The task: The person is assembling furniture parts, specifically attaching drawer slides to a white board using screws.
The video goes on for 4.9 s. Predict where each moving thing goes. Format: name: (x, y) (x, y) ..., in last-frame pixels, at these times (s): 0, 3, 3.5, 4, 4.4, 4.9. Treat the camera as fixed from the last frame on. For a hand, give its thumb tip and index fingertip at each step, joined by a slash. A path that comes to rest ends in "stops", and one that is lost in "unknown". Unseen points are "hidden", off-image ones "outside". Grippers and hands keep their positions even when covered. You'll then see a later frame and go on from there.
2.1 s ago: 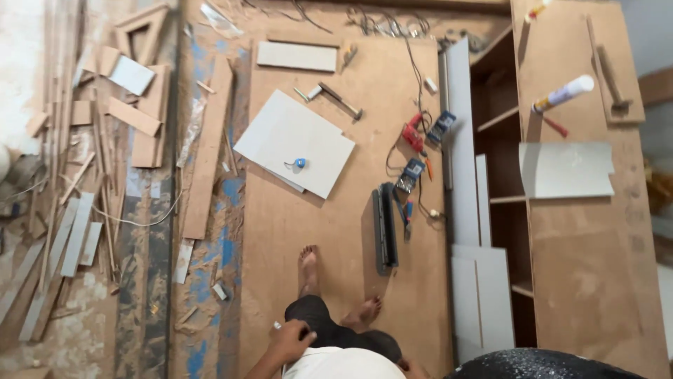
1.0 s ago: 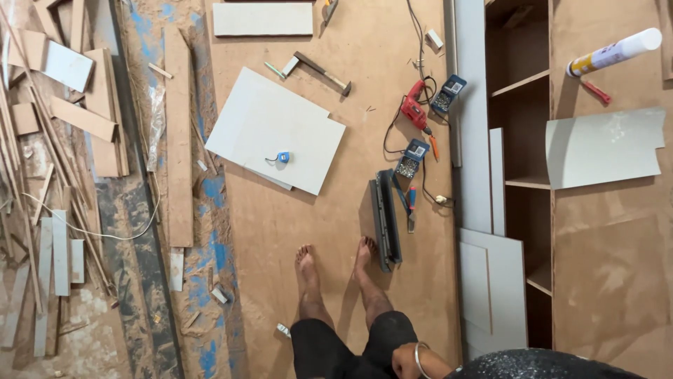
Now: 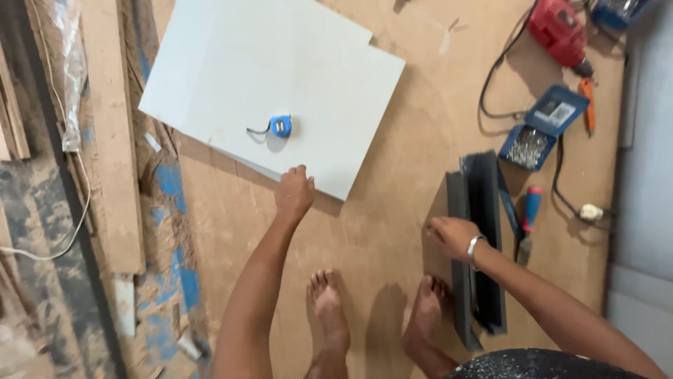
blue tape measure: (281, 126) (281, 126) (281, 126) (283, 129) (286, 132) (407, 247)

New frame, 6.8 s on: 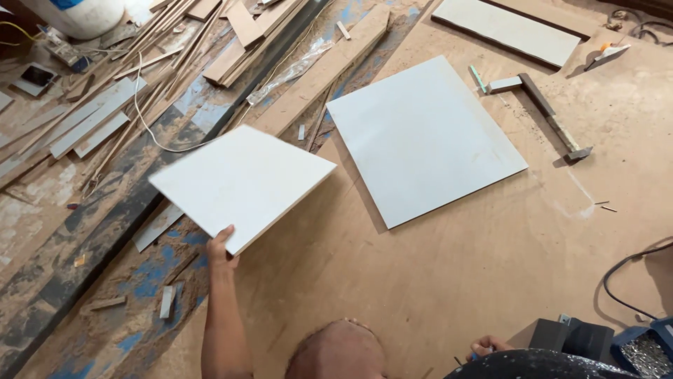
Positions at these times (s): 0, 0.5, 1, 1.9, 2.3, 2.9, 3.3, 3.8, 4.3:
blue tape measure: (475, 356) (481, 367) (485, 375) (518, 351) outside outside hidden hidden hidden
white square board: (243, 183) (232, 199) (242, 194) stops
left hand: (232, 226)/(228, 219) (210, 254)/(209, 256) (313, 205)/(312, 207) (392, 275)/(396, 276) (393, 249)/(396, 247) (464, 249)/(454, 234) (380, 217)/(376, 219) (393, 218)/(380, 210) (383, 211)/(372, 208)
right hand: (472, 343)/(472, 345) (472, 358)/(474, 355) (476, 367)/(479, 357) (507, 353)/(506, 343) outside outside outside (557, 295)/(561, 277) (493, 179)/(521, 158)

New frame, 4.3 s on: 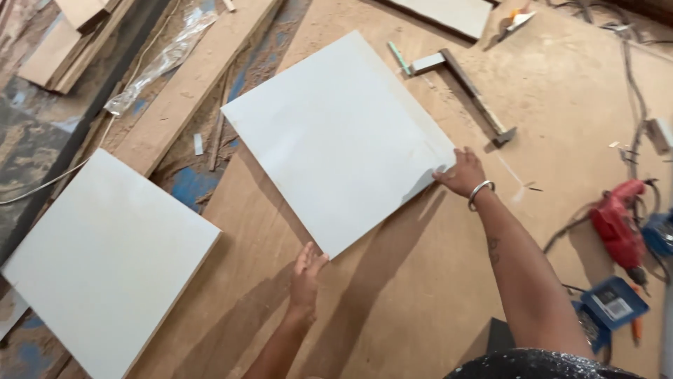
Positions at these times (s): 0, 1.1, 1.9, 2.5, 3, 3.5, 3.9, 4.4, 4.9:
white square board: (341, 139) (354, 175) (369, 171) (517, 257) (489, 261) (467, 257) (427, 255) (392, 232) (400, 233)
left hand: (326, 253)/(311, 242) (291, 260)/(276, 262) (283, 260)/(253, 222) outside (399, 340)/(400, 304) (394, 338)/(375, 343) (371, 343)/(373, 356) (319, 310)/(309, 313) (306, 295)/(303, 296)
right hand: (433, 176)/(456, 150) (446, 222)/(469, 213) (436, 313)/(450, 283) (647, 347)/(612, 337) (565, 359)/(558, 367) (535, 370)/(532, 374) (439, 373)/(436, 366) outside outside

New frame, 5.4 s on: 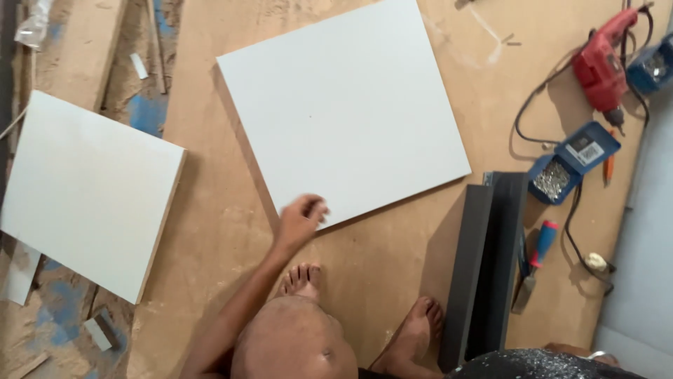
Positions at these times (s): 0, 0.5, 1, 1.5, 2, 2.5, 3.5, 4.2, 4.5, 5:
blue tape measure: (479, 323) (413, 257) (392, 257) (303, 225) (276, 233) (281, 234) (276, 231) stops
left hand: (323, 208)/(324, 205) (414, 274)/(402, 239) (397, 256)/(391, 236) (314, 226)/(310, 221) (282, 231)/(282, 227) (287, 233)/(287, 226) (284, 233)/(280, 230) stops
right hand: (493, 343)/(499, 348) (413, 237)/(408, 255) (395, 241)/(396, 246) (461, 170)/(464, 167) (468, 162)/(473, 158) (467, 162)/(474, 160) (463, 168)/(471, 164) stops

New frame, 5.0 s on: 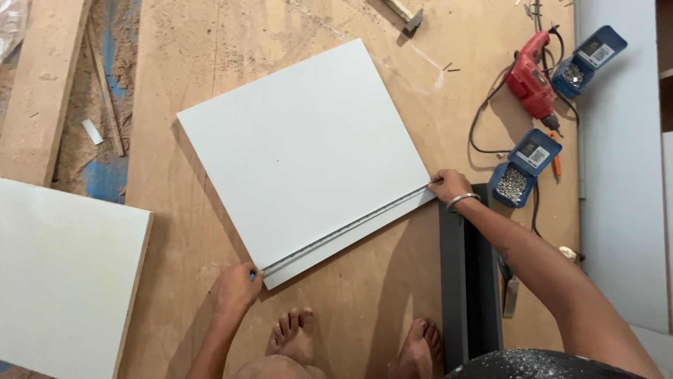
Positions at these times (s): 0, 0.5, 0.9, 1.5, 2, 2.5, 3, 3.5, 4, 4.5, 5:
blue tape measure: (252, 276) (250, 269) (237, 232) (196, 151) (169, 105) (174, 108) (172, 102) (174, 115) (177, 116) hidden hidden
left hand: (261, 273)/(255, 272) (260, 268)/(257, 266) (246, 231)/(245, 230) (203, 151)/(202, 142) (179, 111)/(179, 106) (184, 119)/(183, 112) (179, 108)/(181, 105) (181, 112)/(183, 113) (182, 111)/(183, 111) (156, 120)/(155, 127) (154, 155)/(149, 144)
right hand: (429, 186)/(433, 183) (425, 182)/(432, 176) (417, 170)/(421, 163) (319, 172)/(315, 158) (302, 168)/(301, 152) (301, 172)/(303, 156) (303, 171)/(304, 156) (303, 171)/(306, 155) (304, 171)/(306, 156) (298, 166)/(300, 149) (286, 321)/(282, 319)

